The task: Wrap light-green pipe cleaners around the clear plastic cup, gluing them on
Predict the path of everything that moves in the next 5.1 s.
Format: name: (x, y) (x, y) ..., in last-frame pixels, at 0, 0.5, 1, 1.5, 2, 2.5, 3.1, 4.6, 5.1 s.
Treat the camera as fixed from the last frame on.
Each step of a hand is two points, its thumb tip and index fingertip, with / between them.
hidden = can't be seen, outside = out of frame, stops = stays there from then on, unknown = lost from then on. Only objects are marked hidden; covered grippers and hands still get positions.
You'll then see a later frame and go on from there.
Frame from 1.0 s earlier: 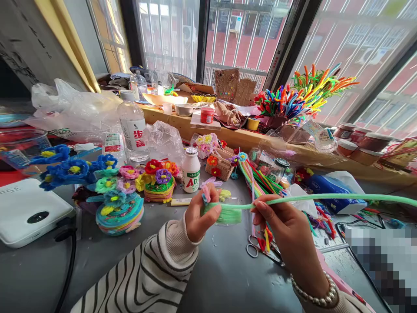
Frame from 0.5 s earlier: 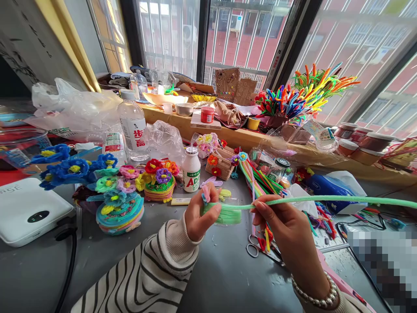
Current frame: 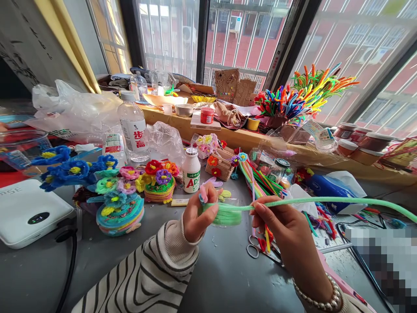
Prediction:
clear plastic cup wrapped in green: (223, 215) (223, 214) (223, 214) (222, 214) (222, 215) (224, 217) (223, 219) (213, 211) (215, 215)
light-green pipe cleaner: (331, 199) (322, 202) (316, 203) (319, 203) (321, 201) (321, 200) (318, 203) (320, 222) (337, 257)
left hand: (220, 206)/(208, 209) (216, 206)/(205, 208) (217, 208)/(205, 208) (214, 208)/(207, 210) (213, 209)/(207, 211) (213, 211)/(208, 211) (211, 211)/(207, 211) (194, 197)/(194, 200) (196, 197)/(197, 204)
right hand: (257, 206)/(253, 210) (257, 206)/(253, 208) (258, 205)/(254, 209) (254, 207)/(252, 211) (251, 209)/(251, 213) (249, 211)/(253, 215) (246, 212)/(250, 221) (272, 228)/(268, 260) (253, 229)/(249, 220)

